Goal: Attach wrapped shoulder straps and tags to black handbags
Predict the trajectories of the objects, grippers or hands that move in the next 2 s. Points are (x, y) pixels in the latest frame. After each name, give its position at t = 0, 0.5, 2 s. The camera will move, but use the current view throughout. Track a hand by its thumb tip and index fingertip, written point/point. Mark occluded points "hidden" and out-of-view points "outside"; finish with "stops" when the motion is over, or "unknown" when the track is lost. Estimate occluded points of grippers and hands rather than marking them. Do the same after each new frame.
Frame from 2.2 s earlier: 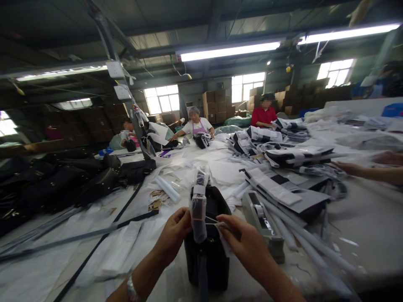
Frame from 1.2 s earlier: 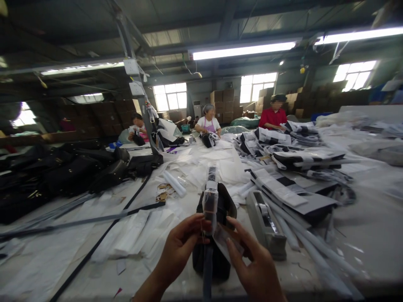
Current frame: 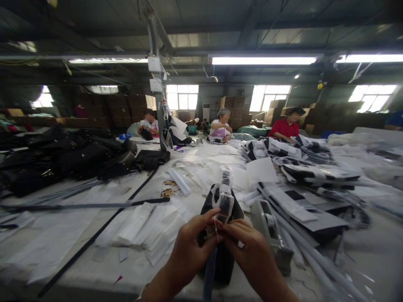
small brown hang tag: (222, 234) hidden (209, 267)
left hand: (219, 236)/(218, 210) (216, 243)/(226, 224) (205, 268)/(205, 265)
right hand: (220, 232)/(212, 226) (219, 232)/(214, 236) (218, 228)/(217, 224)

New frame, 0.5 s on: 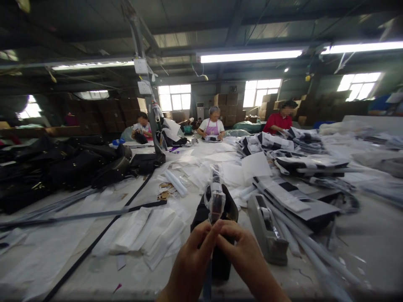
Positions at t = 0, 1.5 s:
left hand: (211, 242)/(218, 223) (202, 267)/(203, 264)
right hand: (212, 231)/(208, 235) (211, 227)/(211, 223)

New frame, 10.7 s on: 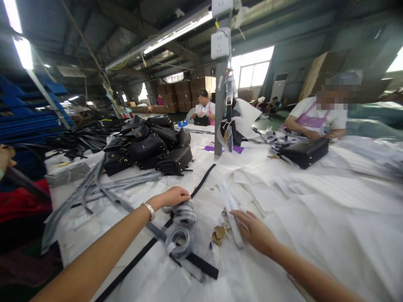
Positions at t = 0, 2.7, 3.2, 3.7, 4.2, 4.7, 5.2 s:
long black strap in translucent sleeve: (129, 210) (114, 230) (71, 223) hidden hidden hidden hidden
coiled wrapped strap: (184, 215) (165, 213) stops
left hand: (191, 196)/(190, 198) (156, 235)/(158, 224) (91, 222)/(100, 214) unknown

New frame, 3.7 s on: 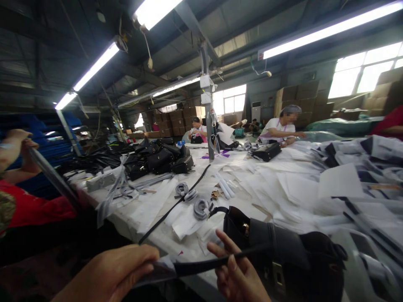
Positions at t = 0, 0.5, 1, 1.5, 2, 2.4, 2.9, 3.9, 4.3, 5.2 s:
black handbag with gold clasp: (280, 256) (280, 256) (280, 256) (285, 259) (284, 266) (284, 268) (281, 267) (282, 277) stops
long black strap in translucent sleeve: (154, 270) outside outside (293, 261) (300, 263) (304, 264) (306, 272) hidden hidden outside
left hand: (151, 267)/(158, 262) (258, 284)/(251, 277) (310, 267)/(301, 265) (329, 239)/(326, 235) (328, 248)/(336, 249) (339, 256)/(350, 263) (336, 259)/(346, 263) (328, 270)/(335, 275) (339, 295)/(352, 288) (341, 290)/(340, 278)
right hand: (227, 252)/(216, 233) (262, 270)/(251, 262) (333, 269)/(310, 255) (337, 258)/(330, 240) (336, 266)/(338, 255) (335, 270)/(339, 258) (335, 273)/(339, 261) (347, 285)/(347, 278) (358, 286)/(348, 291) outside

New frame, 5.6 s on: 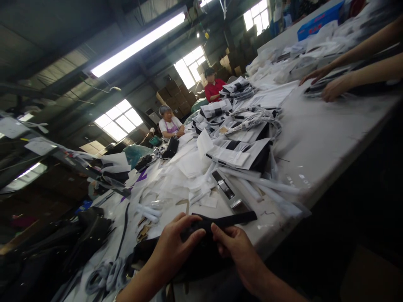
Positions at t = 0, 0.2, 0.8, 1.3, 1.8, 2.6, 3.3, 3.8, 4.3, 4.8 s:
black handbag with gold clasp: (198, 256) (193, 257) (190, 258) (189, 264) (190, 264) (186, 266) (180, 262) (183, 262) (185, 264) (188, 251)
long black strap in translucent sleeve: (217, 223) (218, 226) (222, 225) (217, 228) (219, 230) (220, 246) (219, 252) (224, 251) (230, 256) outside
left hand: (204, 229)/(204, 222) (201, 224)/(201, 226) (205, 225)/(202, 226) (203, 234)/(202, 231) (201, 235)/(200, 230) (200, 253)/(201, 239) (200, 265)/(203, 254) (201, 263)/(204, 246) (205, 264)/(209, 259) (191, 237)/(189, 210)
right hand: (211, 224)/(213, 242) (209, 226)/(210, 242) (215, 226)/(210, 233) (208, 232)/(208, 241) (210, 231)/(211, 242) (209, 248)/(212, 257) (207, 258)/(209, 263) (209, 256)/(211, 263) (211, 263)/(217, 271) (221, 249)/(223, 279)

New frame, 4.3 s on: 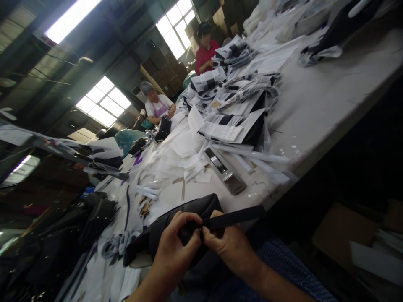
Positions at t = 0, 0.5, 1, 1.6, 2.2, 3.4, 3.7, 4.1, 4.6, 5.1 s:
black handbag with gold clasp: (183, 231) (185, 221) stops
long black strap in translucent sleeve: (220, 221) (173, 280) (155, 271) (153, 292) outside outside outside hidden (80, 289) hidden
left hand: (198, 230)/(201, 225) (182, 209)/(180, 186) (140, 242)/(147, 219) outside outside/(31, 284) (12, 278)/(34, 253) (1, 285)/(26, 272) outside outside outside
right hand: (203, 228)/(209, 234) (212, 217)/(214, 239) (156, 281)/(156, 259) (164, 257)/(171, 247) (74, 271)/(122, 236) outside/(79, 203) unknown

